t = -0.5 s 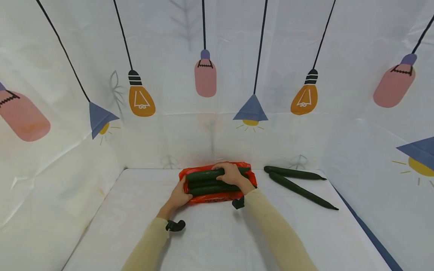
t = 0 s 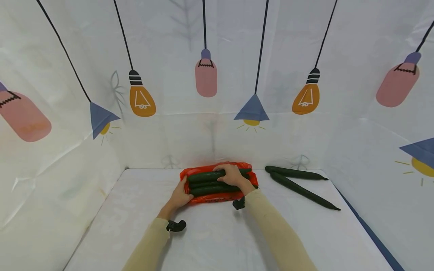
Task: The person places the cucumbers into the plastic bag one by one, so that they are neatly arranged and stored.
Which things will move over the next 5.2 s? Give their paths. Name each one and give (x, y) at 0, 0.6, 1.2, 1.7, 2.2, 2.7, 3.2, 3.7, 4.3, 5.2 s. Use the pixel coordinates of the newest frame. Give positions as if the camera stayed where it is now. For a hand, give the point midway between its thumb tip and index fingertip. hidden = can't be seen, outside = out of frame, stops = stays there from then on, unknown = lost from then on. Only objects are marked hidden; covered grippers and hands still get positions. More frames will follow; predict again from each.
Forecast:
dark green cucumber: (304, 192) (304, 192) (304, 192) (304, 192) (304, 192) (305, 192) (304, 191) (300, 190) (283, 178) (257, 177)
right hand: (215, 177) (215, 176) (227, 175) (258, 172) (285, 178) (292, 185) (293, 185) (289, 185) (274, 177) (247, 176)

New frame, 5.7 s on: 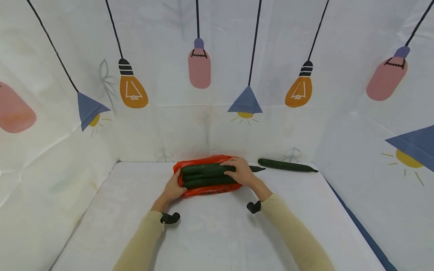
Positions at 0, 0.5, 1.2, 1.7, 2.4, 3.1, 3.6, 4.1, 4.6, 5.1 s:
dark green cucumber: (234, 170) (220, 169) (213, 173) stops
right hand: (223, 171) (209, 171) (205, 175) (204, 176) (203, 178) (204, 177) (215, 170) (238, 161) (260, 161) (276, 163)

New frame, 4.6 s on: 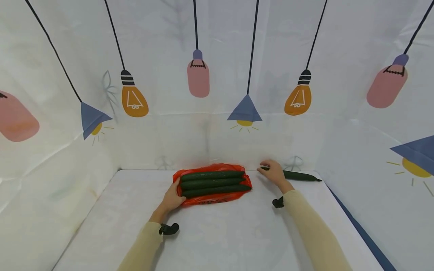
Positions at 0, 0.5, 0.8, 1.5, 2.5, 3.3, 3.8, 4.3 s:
dark green cucumber: (290, 175) (290, 175) (290, 174) (287, 174) (255, 162) (223, 166) (215, 172) (211, 174)
right hand: (261, 169) (277, 171) (278, 173) (274, 173) (241, 164) (210, 170) (201, 175) (196, 177)

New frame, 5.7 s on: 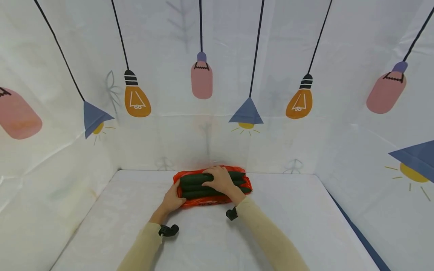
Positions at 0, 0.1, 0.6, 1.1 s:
right hand: (201, 180) (205, 180) (227, 177) (256, 174)

